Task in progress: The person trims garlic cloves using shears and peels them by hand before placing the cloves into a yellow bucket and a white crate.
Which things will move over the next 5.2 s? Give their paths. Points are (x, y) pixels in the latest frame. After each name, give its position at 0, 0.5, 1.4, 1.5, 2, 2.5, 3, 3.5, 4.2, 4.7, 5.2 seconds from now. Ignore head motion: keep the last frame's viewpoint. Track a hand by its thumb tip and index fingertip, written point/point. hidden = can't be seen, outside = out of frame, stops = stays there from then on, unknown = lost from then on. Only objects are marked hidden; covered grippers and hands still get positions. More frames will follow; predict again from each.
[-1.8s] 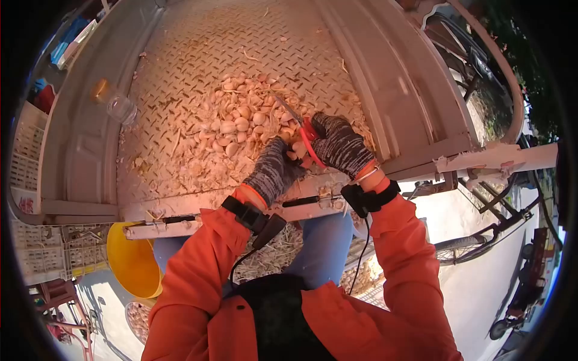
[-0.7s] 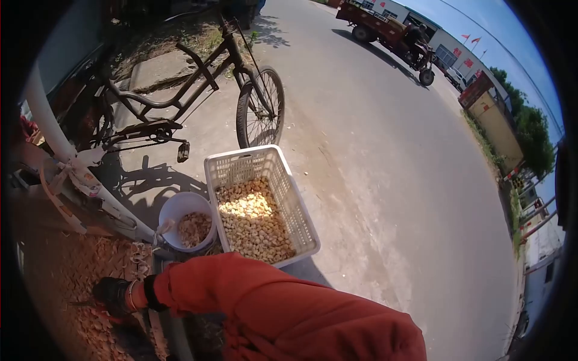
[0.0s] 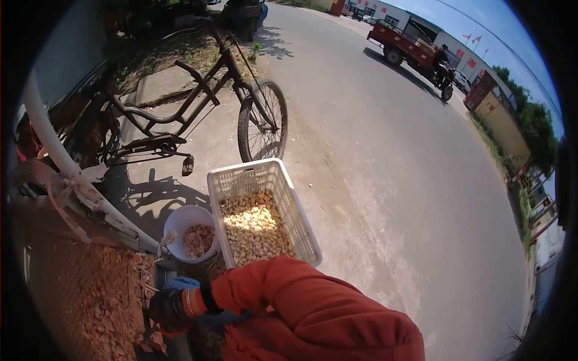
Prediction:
red-handled shears: (161, 330) (163, 325) (178, 353) (173, 352) (91, 289) (94, 289) (93, 304) (89, 293) (112, 340) outside outside
small bunch of garlic cloves: hidden hidden hidden hidden hidden hidden (108, 336) (101, 318) hidden hidden outside
left hand: (139, 339)/(137, 334) (144, 349)/(143, 340) outside outside outside (107, 322)/(99, 316) (107, 334)/(106, 329) (102, 319)/(97, 312) (114, 336)/(117, 331) (150, 344)/(149, 336) outside
right hand: (166, 330)/(162, 320) (160, 332)/(162, 324) (176, 352)/(179, 350) (174, 352)/(177, 351) (96, 289)/(92, 282) (98, 291)/(98, 284) (96, 304)/(94, 297) (93, 300)/(93, 301) (120, 341)/(111, 336) outside (211, 360)/(201, 356)

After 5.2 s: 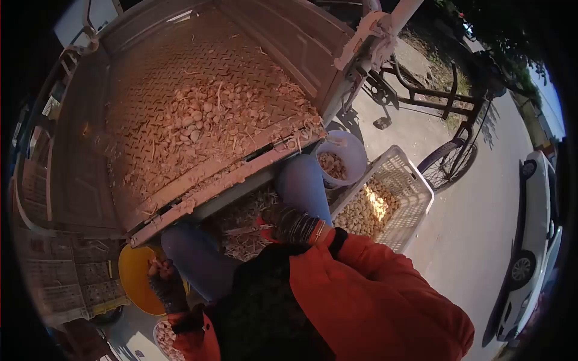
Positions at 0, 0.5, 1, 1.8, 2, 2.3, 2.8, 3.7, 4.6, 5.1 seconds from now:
red-handled shears: (258, 228) (246, 85) (251, 91) (259, 102) (264, 113) (253, 133) (239, 174) (264, 171) (206, 105) (204, 107)
small bunch of garlic cloves: hidden hidden hidden hidden hidden hidden hidden (232, 170) (207, 142) (196, 130)
left hand: (154, 265)/(155, 259) (136, 273)/(129, 268) (221, 126)/(217, 117) (236, 113)/(236, 104) (232, 108)/(232, 100) (228, 145)/(232, 133) (230, 162)/(236, 156) (224, 173)/(227, 163) (205, 130)/(199, 121) (197, 133)/(195, 127)
right hand: (267, 233)/(264, 222) (253, 88)/(252, 81) (251, 109)/(250, 100) (266, 110)/(271, 107) (270, 123)/(275, 119) (256, 136)/(260, 135) (249, 182)/(252, 172) (268, 181)/(273, 162) (209, 109)/(210, 101) (198, 119)/(198, 120)

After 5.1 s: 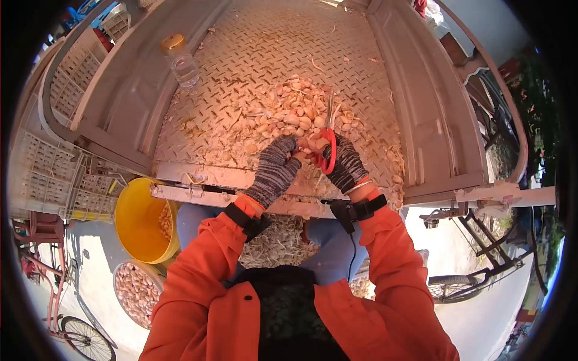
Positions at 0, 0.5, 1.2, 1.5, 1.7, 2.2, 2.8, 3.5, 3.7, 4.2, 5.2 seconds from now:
red-handled shears: (329, 133) (330, 187) (318, 207) (327, 136) (321, 136) (338, 162) (364, 207) (314, 180) (316, 193) (283, 134) (282, 200)
small bunch of garlic cloves: (305, 150) (302, 194) (294, 195) (283, 158) (314, 179) (425, 261) (331, 221) (285, 181) (281, 183) (260, 143) (245, 207)
left hand: (305, 154)/(305, 146) (301, 187)/(308, 181) (294, 194)/(296, 194) (286, 147)/(293, 150) (310, 147)/(309, 139) (439, 246)/(446, 234) (325, 217)/(330, 204) (285, 176)/(289, 174) (284, 181)/(288, 180) (262, 132)/(265, 140) (237, 188)/(247, 187)
right hand: (316, 141)/(312, 139) (333, 195)/(341, 182) (319, 213)/(323, 218) (329, 146)/(332, 138) (326, 144)/(326, 131) (318, 230)/(321, 212) (345, 219)/(344, 218) (323, 189)/(322, 175) (319, 196)/(320, 191) (290, 139)/(291, 127) (281, 209)/(285, 195)

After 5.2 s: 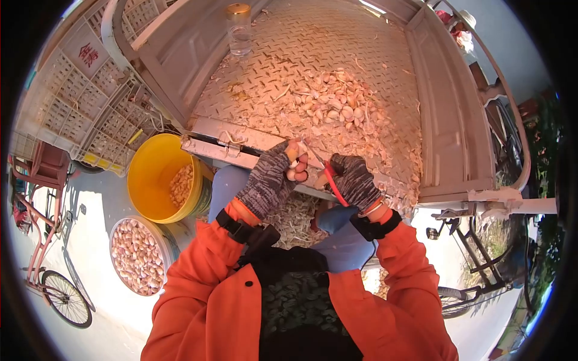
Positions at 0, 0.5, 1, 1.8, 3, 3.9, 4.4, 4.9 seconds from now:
red-handled shears: (326, 168) (320, 110) (347, 135) (339, 176) (345, 135) (344, 125) (335, 127) (364, 181)
small bunch of garlic cloves: hidden hidden (323, 147) (313, 157) (330, 144) (284, 140) (309, 131) (252, 161)
left hand: (294, 144)/(301, 147) (153, 182)/(143, 178) (319, 151)/(319, 136) (310, 156)/(313, 151) (331, 140)/(339, 142) (286, 129)/(294, 127) (311, 132)/(318, 125) (261, 158)/(269, 142)
right hand: (325, 175)/(329, 164) (322, 116)/(325, 107) (327, 146)/(331, 142) (332, 189)/(340, 195) (333, 145)/(339, 133) (342, 136)/(346, 128) (338, 133)/(342, 120) (350, 191)/(357, 178)

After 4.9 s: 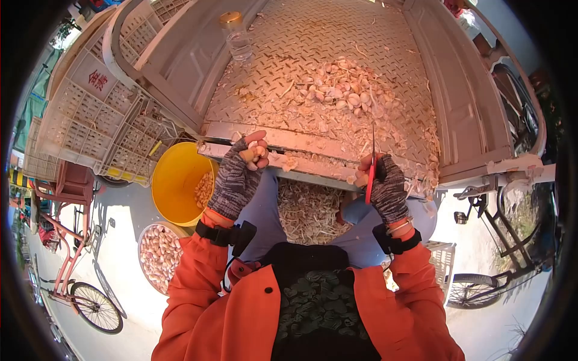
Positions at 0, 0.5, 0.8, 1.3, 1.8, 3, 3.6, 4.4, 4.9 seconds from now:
red-handled shears: (373, 162) (314, 177) (315, 184) (351, 145) (367, 120) (374, 99) (378, 137) (383, 166) (384, 182)
small bunch of garlic cloves: (256, 153) (280, 188) (279, 193) hidden hidden hidden hidden hidden hidden
left hand: (264, 150)/(271, 134) (282, 184)/(296, 151) (279, 186)/(296, 155) (177, 175)/(177, 173) (312, 95)/(320, 85) (339, 104)/(339, 93) (357, 124)/(358, 120) (432, 274)/(442, 269) (317, 97)/(314, 92)
right hand: (359, 174)/(366, 160) (321, 191)/(320, 167) (320, 197)/(323, 180) (338, 151)/(346, 153) (365, 129)/(367, 122) (375, 105)/(378, 99) (380, 147)/(385, 136) (355, 229)/(359, 221) (384, 182)/(377, 183)

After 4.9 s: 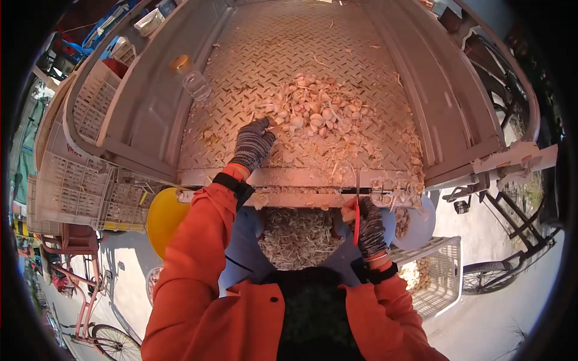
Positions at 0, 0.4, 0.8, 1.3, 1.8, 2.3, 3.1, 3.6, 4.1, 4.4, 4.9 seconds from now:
red-handled shears: (358, 204) (279, 111) (286, 99) (464, 257) (422, 221) (345, 100) (366, 159) (363, 209) (368, 241) (347, 268) (357, 258)
garlic clove: hidden hidden (241, 133) (425, 256) hidden hidden hidden hidden hidden hidden hidden
small bunch of garlic cloves: hidden hidden hidden hidden hidden hidden (342, 173) (332, 196) (348, 217) (437, 286) hidden
left hand: (273, 129)/(271, 123) (269, 124)/(266, 115) (238, 140)/(239, 139) (405, 250)/(405, 243) (365, 209)/(370, 209) (322, 127)/(322, 117) (342, 159)/(350, 160) (329, 198)/(339, 187) (346, 213)/(360, 200) (436, 294)/(446, 277) (279, 175)/(286, 170)
right hand: (357, 204)/(350, 207) (284, 117)/(289, 109) (279, 111)/(281, 106) (437, 271)/(446, 258) (419, 225)/(418, 219) (346, 108)/(349, 98) (356, 171)/(362, 159) (361, 225)/(375, 206) (363, 240)/(356, 243) (349, 263)/(348, 255) (355, 261)/(351, 255)

